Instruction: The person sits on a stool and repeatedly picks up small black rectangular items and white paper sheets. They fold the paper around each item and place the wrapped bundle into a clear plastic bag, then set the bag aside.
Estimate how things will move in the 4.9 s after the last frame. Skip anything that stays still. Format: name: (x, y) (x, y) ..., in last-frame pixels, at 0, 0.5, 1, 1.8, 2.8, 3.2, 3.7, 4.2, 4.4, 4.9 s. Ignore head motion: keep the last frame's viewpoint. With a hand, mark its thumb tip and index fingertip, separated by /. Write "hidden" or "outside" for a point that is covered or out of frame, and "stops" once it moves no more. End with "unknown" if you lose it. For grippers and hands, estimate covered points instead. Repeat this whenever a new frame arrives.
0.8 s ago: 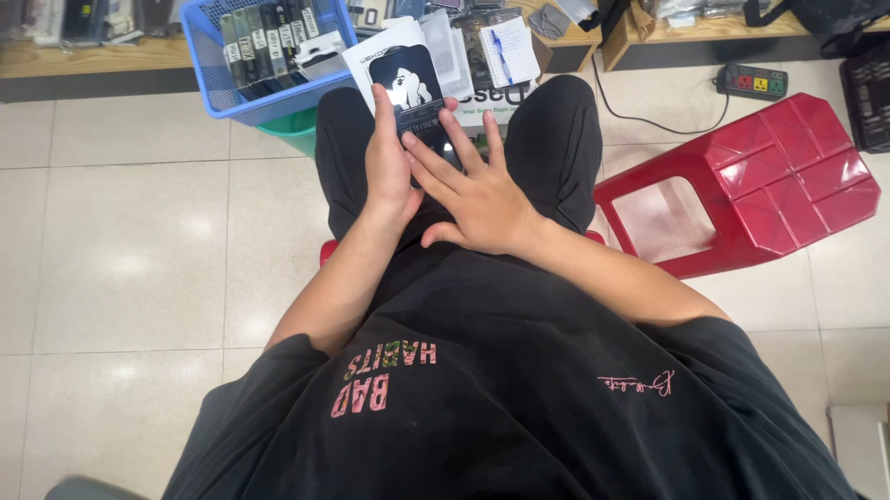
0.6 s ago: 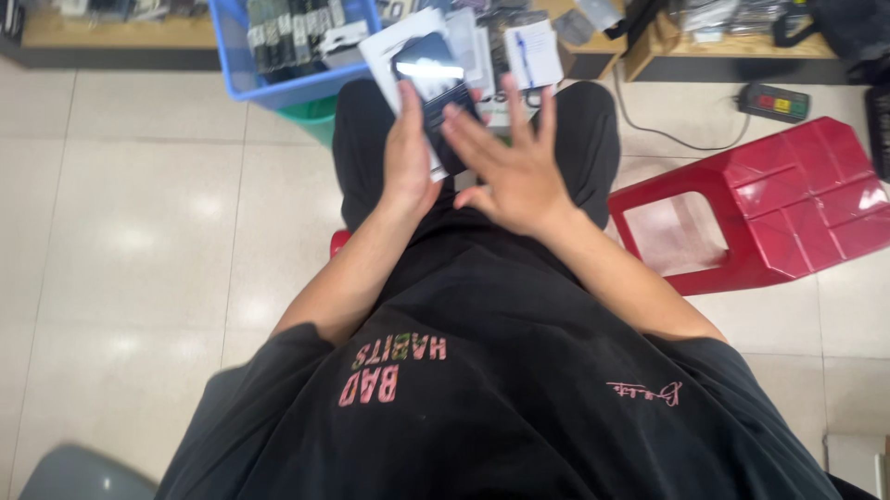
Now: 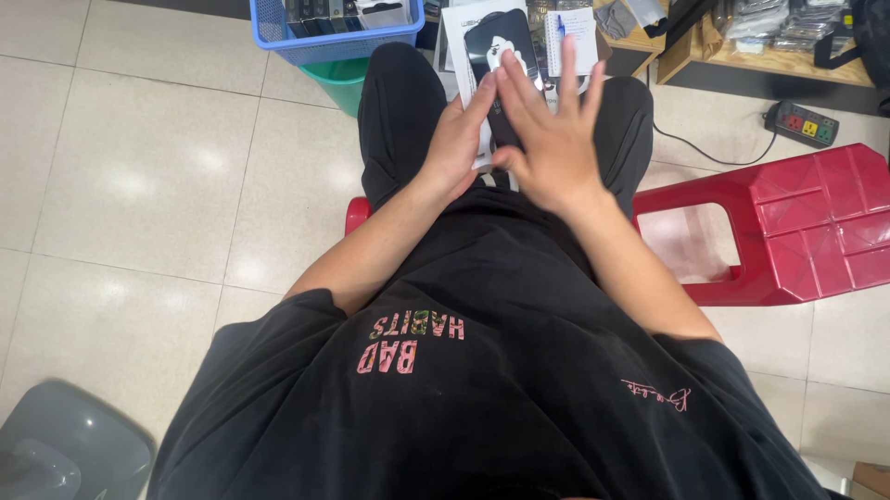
black glass screen protector: (502, 72) (527, 77) (477, 86) (519, 86) (598, 127) (707, 95) (640, 86) (624, 96) (636, 97) (636, 106)
translucent white sleeve with printed text: (462, 56) (459, 73) (423, 62) (484, 66) (517, 105) (521, 133) (516, 129) (524, 145) (524, 146) (516, 142)
plain white paper sleeve: hidden hidden hidden hidden (466, 86) (479, 101) (477, 100) (479, 116) (476, 115) (468, 117)
left hand: (493, 86)/(510, 77) (472, 94)/(474, 79) (432, 71)/(486, 69) (500, 99)/(509, 98) (507, 140)/(509, 124) (506, 151)/(493, 125) (498, 158)/(489, 134) (514, 166)/(501, 140) (511, 167)/(499, 136) (504, 163)/(488, 130)
right hand: (496, 171)/(498, 73) (548, 118)/(561, 111) (490, 180)/(493, 106) (508, 168)/(520, 78) (626, 101)/(635, 92) (723, 101)/(707, 104) (686, 95)/(675, 97) (670, 103)/(662, 119) (684, 105)/(673, 115) (679, 106)/(679, 125)

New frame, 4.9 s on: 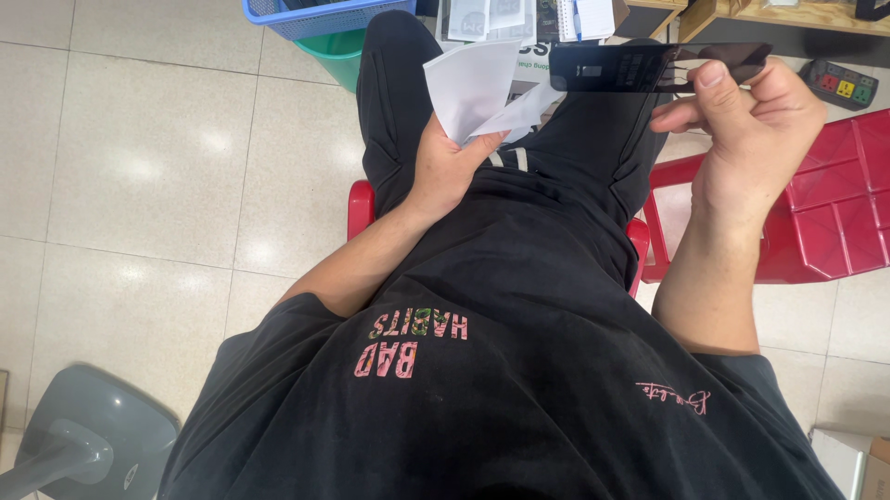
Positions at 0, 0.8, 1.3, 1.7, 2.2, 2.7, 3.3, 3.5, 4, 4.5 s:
black glass screen protector: (656, 67) (603, 98) hidden hidden hidden hidden hidden hidden hidden hidden
translucent white sleeve with printed text: (521, 112) (517, 138) (552, 108) (590, 114) (735, 23) (717, 19) (630, 78) (603, 88) hidden hidden
plain white paper sleeve: (469, 86) (486, 88) (533, 65) (514, 80) (535, 121) (533, 119) (530, 148) (538, 141) (505, 115) (527, 27)
left hand: (508, 137)/(491, 100) (516, 139)/(506, 111) (545, 116)/(537, 74) (505, 98)/(518, 105) (529, 139)/(529, 129) (525, 140)/(528, 126) (528, 143)/(536, 143) (537, 143)/(538, 150) (508, 91)/(500, 47) outside
right hand: (706, 66)/(705, 87) (635, 90)/(645, 102) (548, 137)/(567, 83) (625, 111)/(630, 94) (814, 35)/(810, 44) (791, 26)/(789, 39) (678, 74)/(679, 78) (633, 96)/(629, 92) (524, 167)/(536, 82) (532, 74)/(528, 76)

